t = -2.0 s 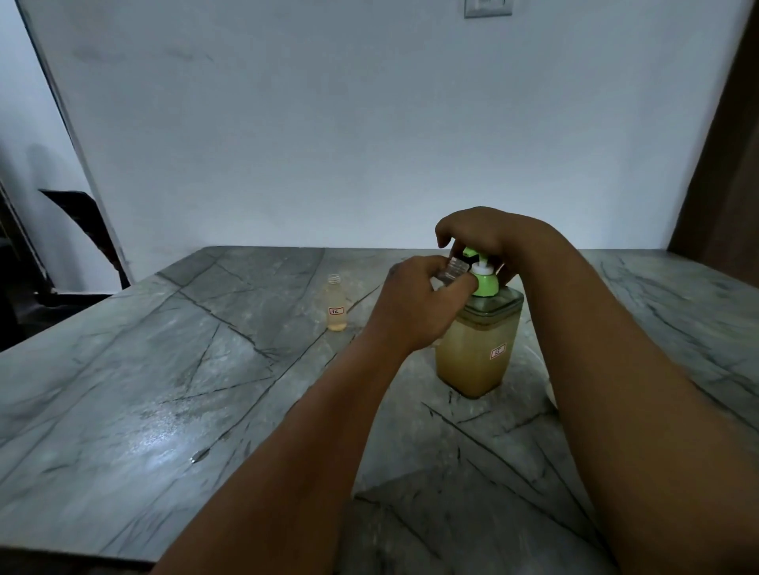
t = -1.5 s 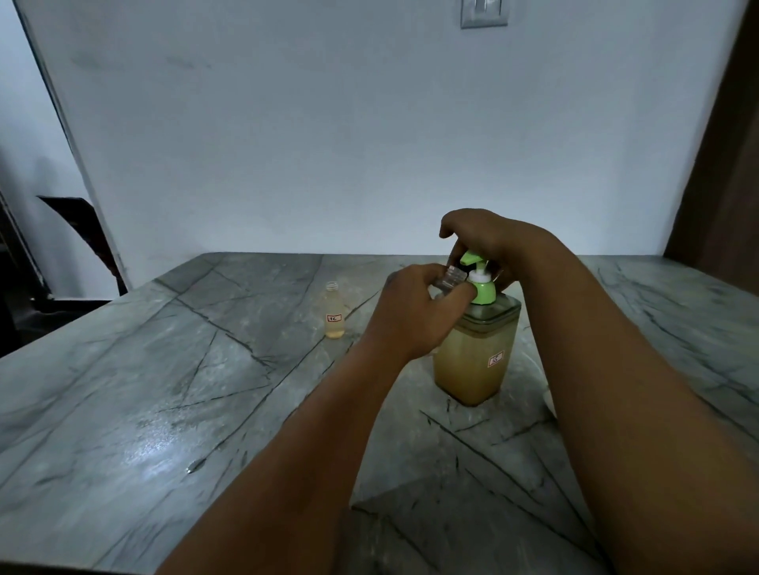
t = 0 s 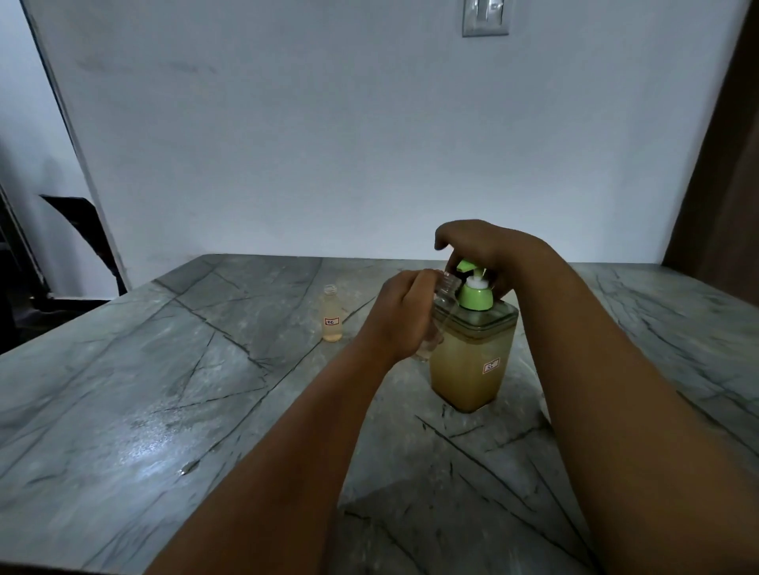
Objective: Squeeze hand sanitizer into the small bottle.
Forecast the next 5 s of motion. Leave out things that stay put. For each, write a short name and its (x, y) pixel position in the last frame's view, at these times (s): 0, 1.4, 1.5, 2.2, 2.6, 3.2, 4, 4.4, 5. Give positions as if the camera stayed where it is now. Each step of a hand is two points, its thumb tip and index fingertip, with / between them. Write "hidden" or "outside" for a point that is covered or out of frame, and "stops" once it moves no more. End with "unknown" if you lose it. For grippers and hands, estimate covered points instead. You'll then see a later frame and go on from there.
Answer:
right hand: (441, 244)/(445, 265) (449, 262)/(452, 265) (446, 246)/(448, 263) (443, 237)/(450, 257) (438, 251)/(449, 267) (447, 269)/(449, 270) (442, 242)/(450, 262) (446, 265)/(449, 270) (452, 265)/(457, 267)

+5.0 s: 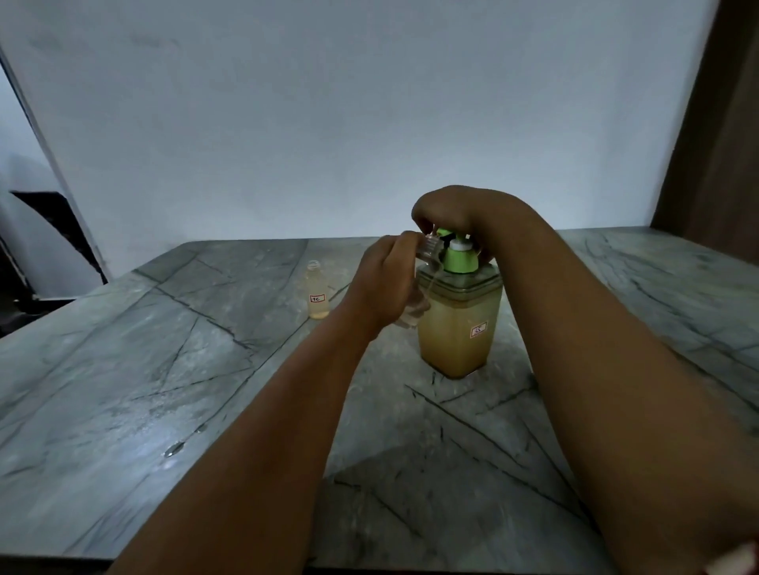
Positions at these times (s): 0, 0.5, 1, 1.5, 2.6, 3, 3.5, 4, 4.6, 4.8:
right hand: (435, 228)/(440, 229) (424, 197)/(428, 222) (441, 222)/(448, 224) (434, 214)/(434, 215) (420, 220)/(433, 237) (422, 229)/(434, 235) (417, 211)/(433, 228) (422, 212)/(432, 228) (427, 227)/(440, 229) (420, 200)/(430, 217)

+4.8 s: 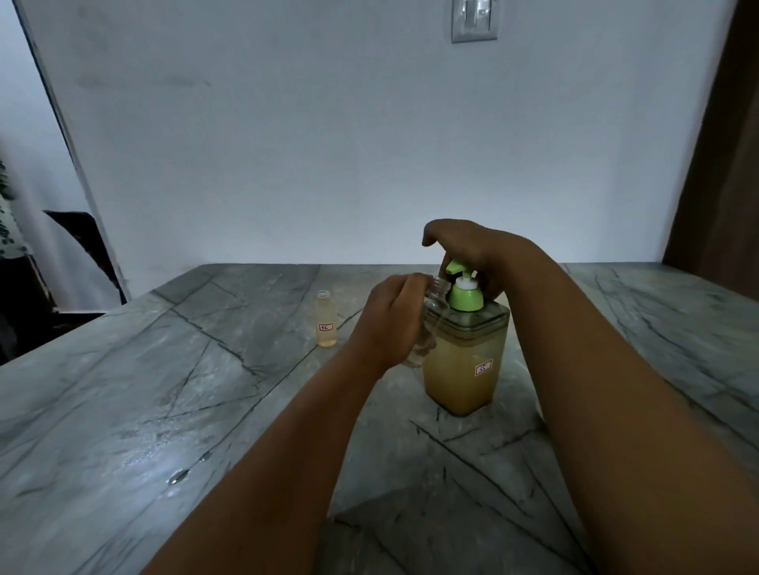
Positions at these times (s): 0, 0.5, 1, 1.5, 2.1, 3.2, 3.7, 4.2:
right hand: (428, 238)/(436, 255) (440, 272)/(448, 268) (438, 258)/(446, 261) (438, 261)/(448, 261) (428, 271)/(435, 279) (425, 247)/(434, 269) (428, 223)/(433, 254) (435, 267)/(446, 279)

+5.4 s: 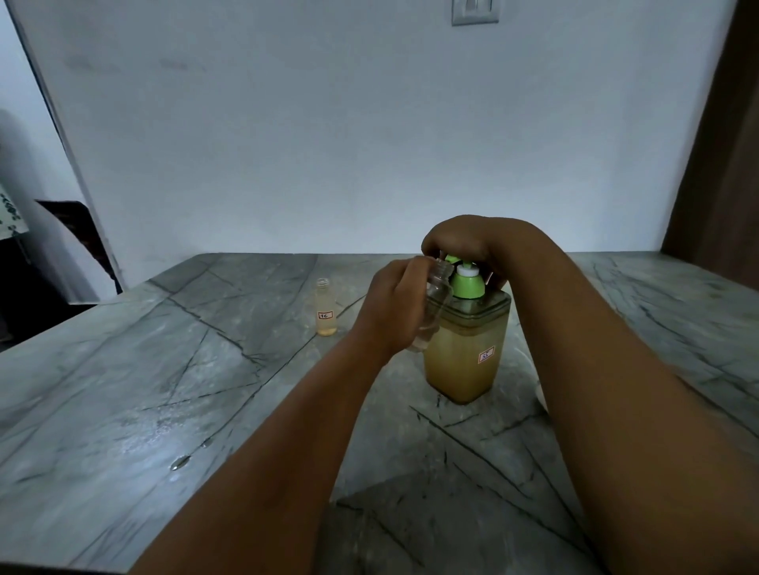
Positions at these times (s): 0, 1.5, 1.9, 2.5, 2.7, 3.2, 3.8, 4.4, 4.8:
right hand: (437, 257)/(437, 262) (443, 243)/(453, 253) (443, 235)/(448, 248) (441, 252)/(451, 258) (437, 229)/(447, 251) (438, 255)/(445, 262) (435, 252)/(446, 261) (429, 246)/(442, 259) (432, 238)/(439, 254)

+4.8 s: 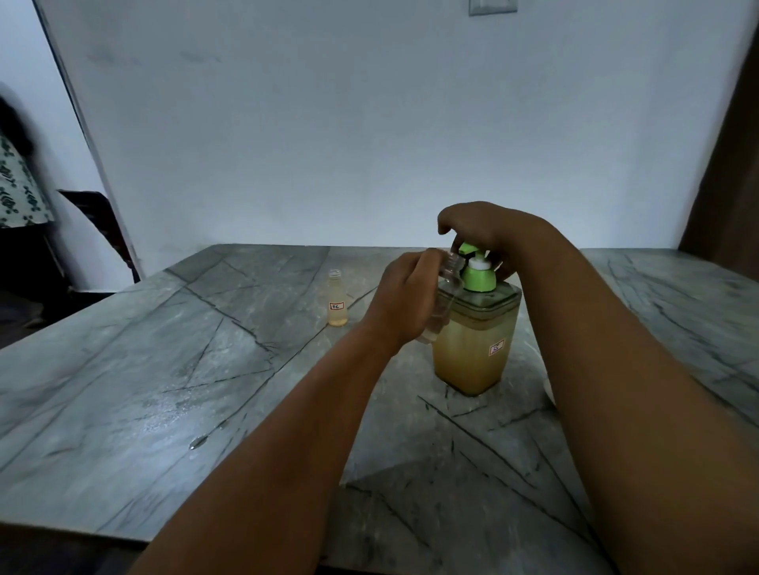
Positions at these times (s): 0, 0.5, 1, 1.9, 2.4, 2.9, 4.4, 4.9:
right hand: (444, 231)/(450, 247) (449, 244)/(449, 249) (448, 218)/(443, 255) (439, 207)/(457, 234) (437, 233)/(455, 239) (435, 230)/(455, 234) (442, 225)/(462, 227) (445, 239)/(454, 237)

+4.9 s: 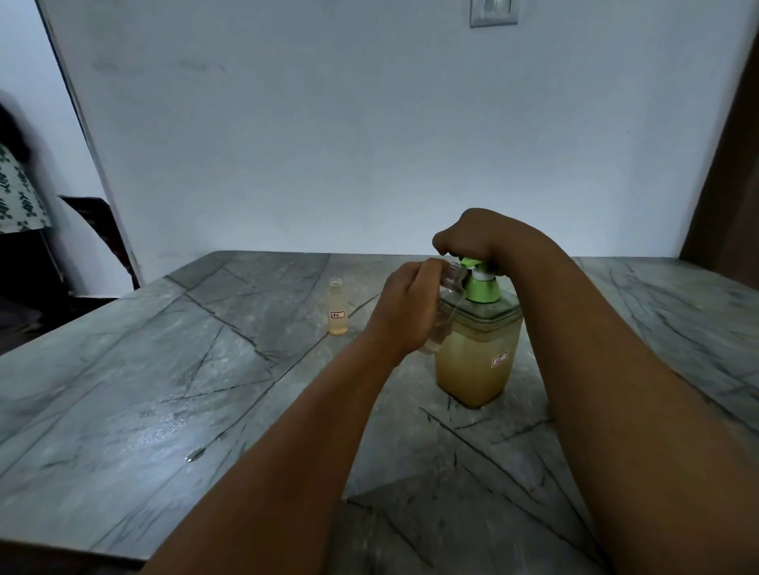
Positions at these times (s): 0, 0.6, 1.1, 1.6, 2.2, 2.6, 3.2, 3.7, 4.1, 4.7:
right hand: (447, 248)/(456, 246) (451, 247)/(455, 244) (448, 237)/(461, 239) (464, 245)/(456, 268) (460, 245)/(458, 255) (447, 245)/(457, 261) (447, 240)/(456, 256) (443, 240)/(451, 260) (444, 258)/(451, 268) (441, 251)/(449, 265)

